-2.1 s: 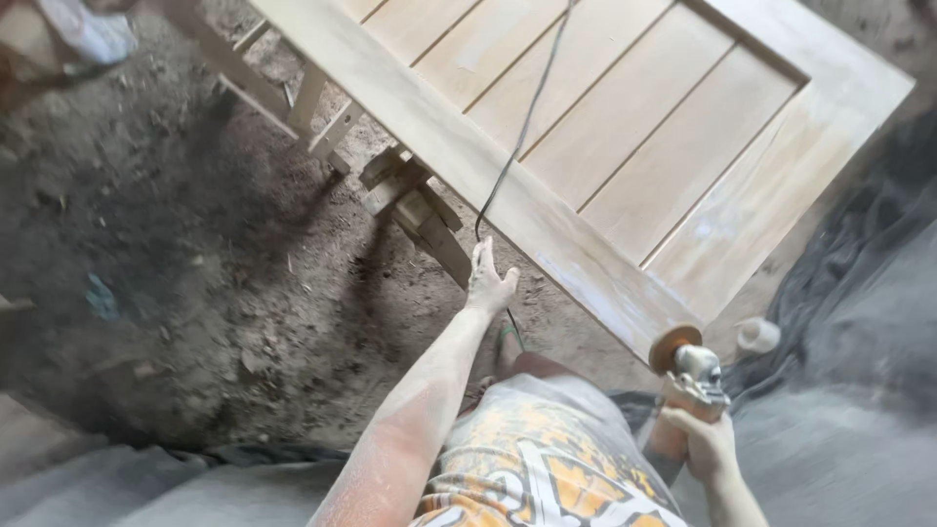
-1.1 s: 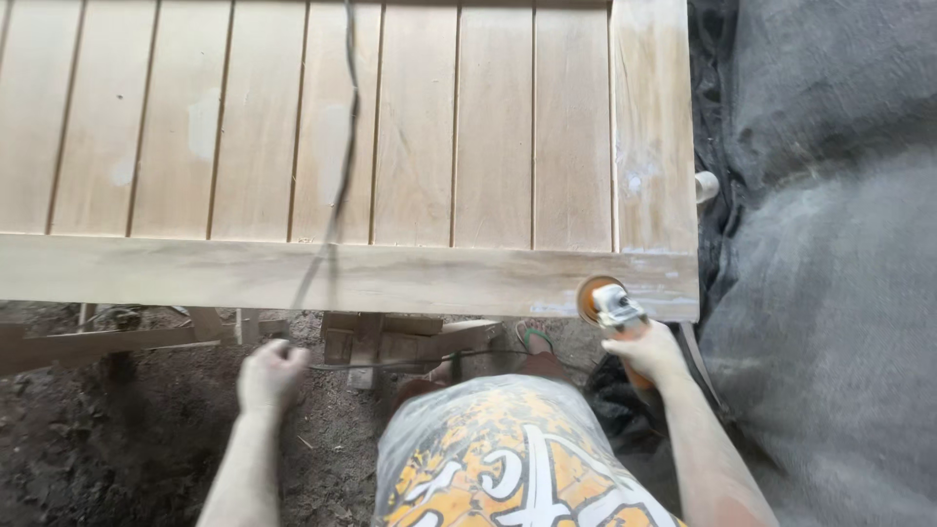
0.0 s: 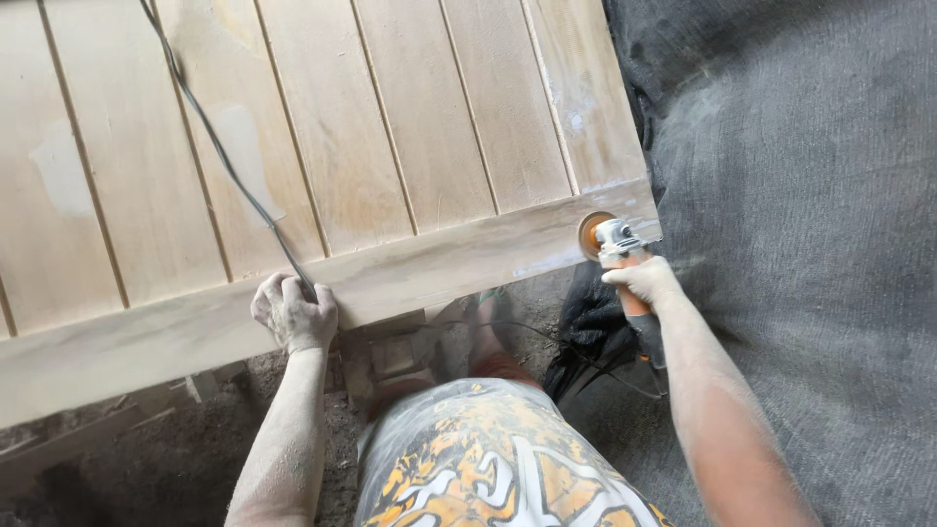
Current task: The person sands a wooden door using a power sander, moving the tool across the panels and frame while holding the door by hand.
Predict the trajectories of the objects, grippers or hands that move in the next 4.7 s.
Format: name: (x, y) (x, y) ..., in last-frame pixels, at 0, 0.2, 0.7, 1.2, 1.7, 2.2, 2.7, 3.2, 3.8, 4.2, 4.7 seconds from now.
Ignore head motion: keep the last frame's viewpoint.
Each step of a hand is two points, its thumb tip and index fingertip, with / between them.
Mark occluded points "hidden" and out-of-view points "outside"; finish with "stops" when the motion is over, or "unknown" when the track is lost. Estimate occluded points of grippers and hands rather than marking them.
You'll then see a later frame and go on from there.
orange angle grinder sander: (627, 271) (649, 258) (573, 287) (654, 265) (655, 265) (645, 261) (596, 278) (541, 283) (571, 286) (554, 289) (667, 261)
black power cord: (227, 164) (230, 170) (235, 170) (227, 148) (228, 145) (223, 148) (224, 144) (233, 172) (239, 173) (231, 166) (236, 160)
right hand: (607, 279)/(623, 272) (628, 254)/(637, 250) (558, 303)/(571, 291) (632, 262)/(641, 258) (633, 261)/(643, 257) (625, 265)/(635, 261) (579, 288)/(594, 279) (525, 303)/(539, 289) (549, 297)/(562, 285) (536, 307)/(551, 298) (648, 256)/(656, 252)

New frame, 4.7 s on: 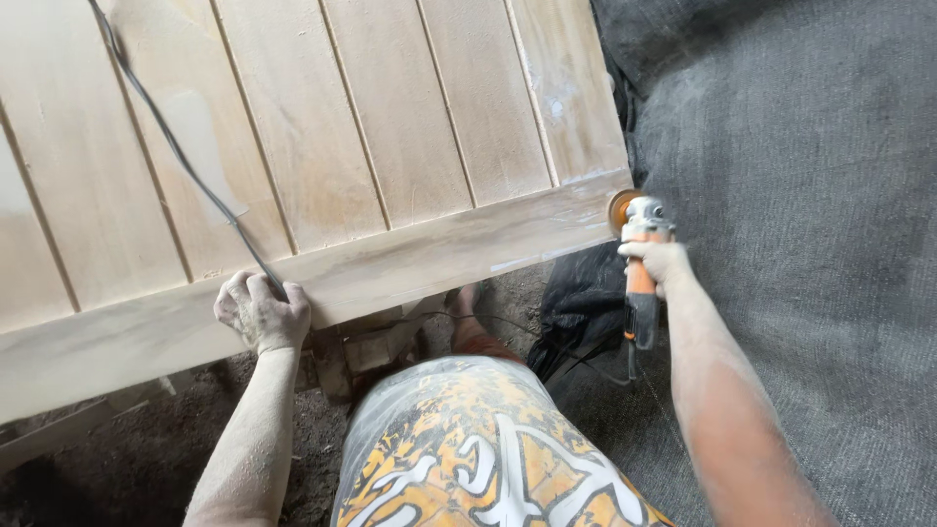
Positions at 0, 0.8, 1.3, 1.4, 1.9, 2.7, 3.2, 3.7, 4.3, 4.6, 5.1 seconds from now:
orange angle grinder sander: (643, 255) (458, 269) (588, 238) (600, 231) (574, 263) (544, 340) (553, 322) (443, 249) (538, 271) (558, 249) (417, 278)
black power cord: (182, 158) (204, 192) (189, 175) (193, 172) (231, 196) (208, 246) (69, 284) (138, 309) stops
left hand: (287, 287)/(272, 285) (286, 285)/(271, 284) (290, 287)/(273, 286) (290, 289)/(274, 286) (301, 324)/(303, 330) (212, 452)/(219, 449) (127, 398)/(94, 390) (481, 345)/(417, 276) (568, 317)/(513, 276) (592, 302)/(534, 258) (459, 326)/(410, 310)
right hand: (624, 250)/(632, 246) (455, 294)/(467, 272) (565, 247)/(579, 241) (579, 238)/(593, 232) (552, 263)/(562, 253) (539, 336)/(532, 307) (557, 316)/(550, 290) (433, 253)/(432, 243) (536, 291)/(511, 289) (552, 265)/(533, 270) (409, 302)/(403, 302)

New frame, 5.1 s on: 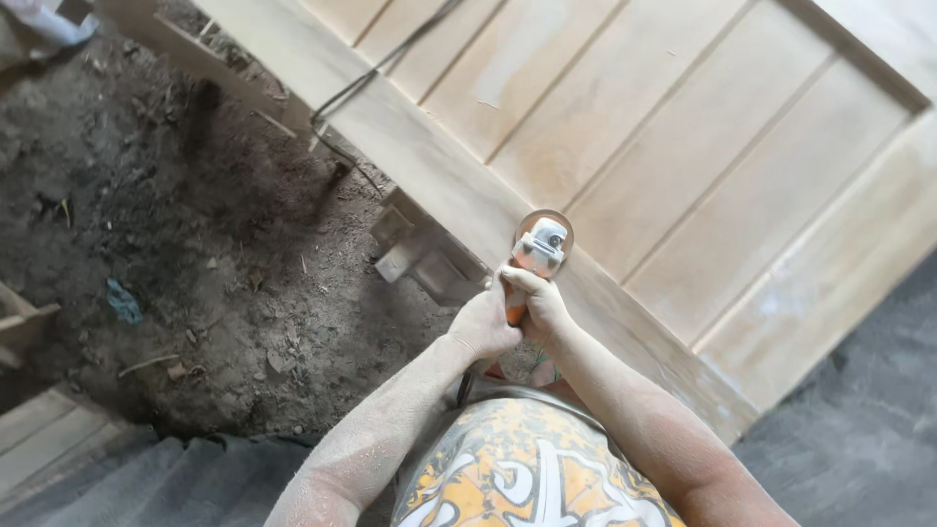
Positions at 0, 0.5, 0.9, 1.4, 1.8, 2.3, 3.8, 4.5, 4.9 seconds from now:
orange angle grinder sander: (531, 268) (416, 168) (507, 249) (685, 395) (773, 483) (671, 416) (686, 440) (667, 466) (515, 316)
left hand: (514, 329)/(499, 280) (408, 233)/(393, 194) (497, 308)/(482, 261) (661, 457)/(655, 388) outside/(752, 474) (644, 476)/(639, 403) (660, 502)/(660, 426) (637, 520)/(637, 449) (495, 381)/(486, 340)
right hand: (509, 274)/(503, 270) (392, 174)/(394, 171) (485, 253)/(484, 246) (661, 395)/(651, 385) (750, 466)/(741, 454) (651, 412)/(644, 399) (664, 432)/(657, 417) (647, 458)/(639, 443) (493, 322)/(488, 317)

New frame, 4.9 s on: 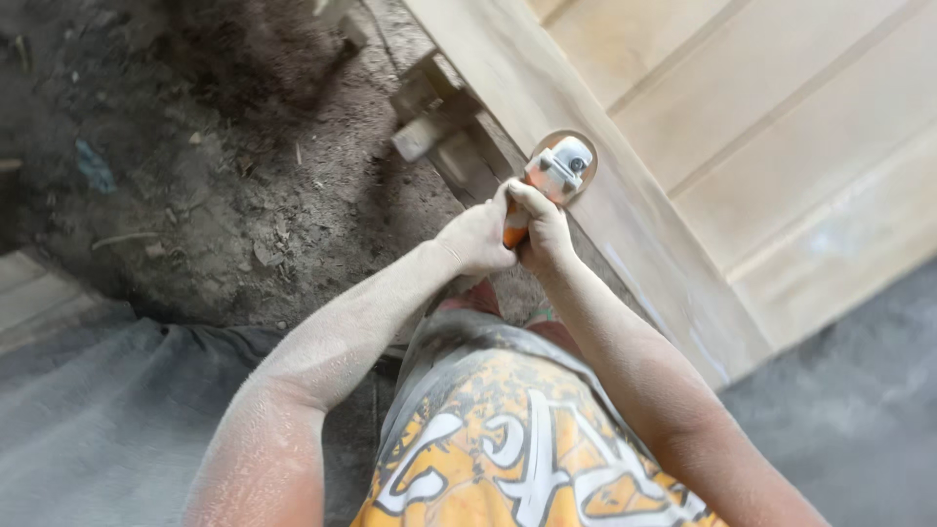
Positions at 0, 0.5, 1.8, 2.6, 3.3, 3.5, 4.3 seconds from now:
orange angle grinder sander: (542, 187) (465, 66) (662, 340) (491, 56) (691, 329) (748, 398) (618, 181)
left hand: (507, 256)/(502, 214) (446, 148)/(429, 81) (607, 384)/(633, 323) (462, 137)/(456, 61) (653, 387)/(668, 312) (708, 453)/(730, 381) (579, 249)/(579, 191)
right hand: (517, 188)/(510, 186) (437, 67)/(441, 65) (642, 326)/(632, 316) (463, 49)/(464, 50) (670, 314)/(661, 304) (732, 377)/(725, 365) (594, 178)/(588, 175)

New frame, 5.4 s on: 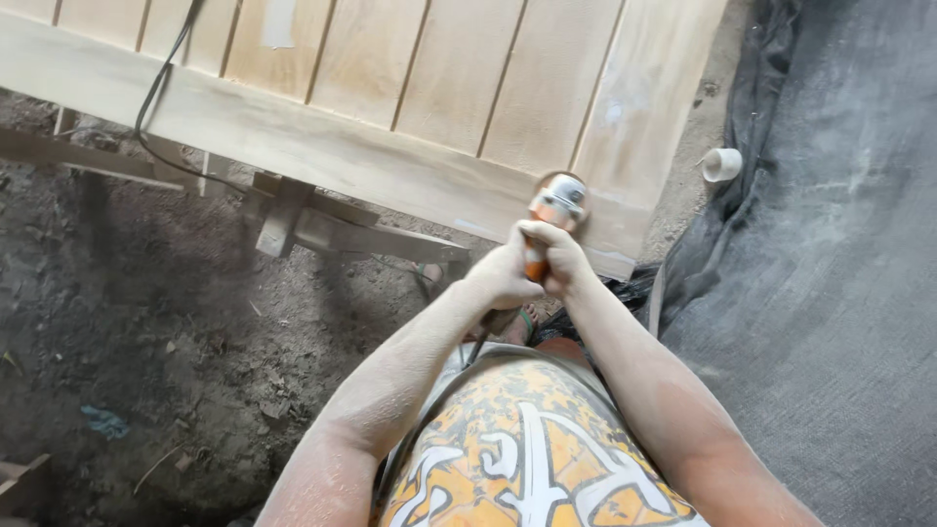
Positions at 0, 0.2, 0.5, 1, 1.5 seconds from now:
orange angle grinder sander: (549, 225) (601, 239) (505, 216) (353, 163) (204, 107)
left hand: (538, 291)/(520, 228) (579, 301)/(568, 235) (492, 281)/(477, 214) (364, 230)/(333, 177) (236, 175)/(220, 156)
right hand: (526, 225)/(524, 220) (578, 237)/(574, 231) (487, 222)/(482, 222) (334, 176)/(340, 179) (183, 121)/(193, 132)

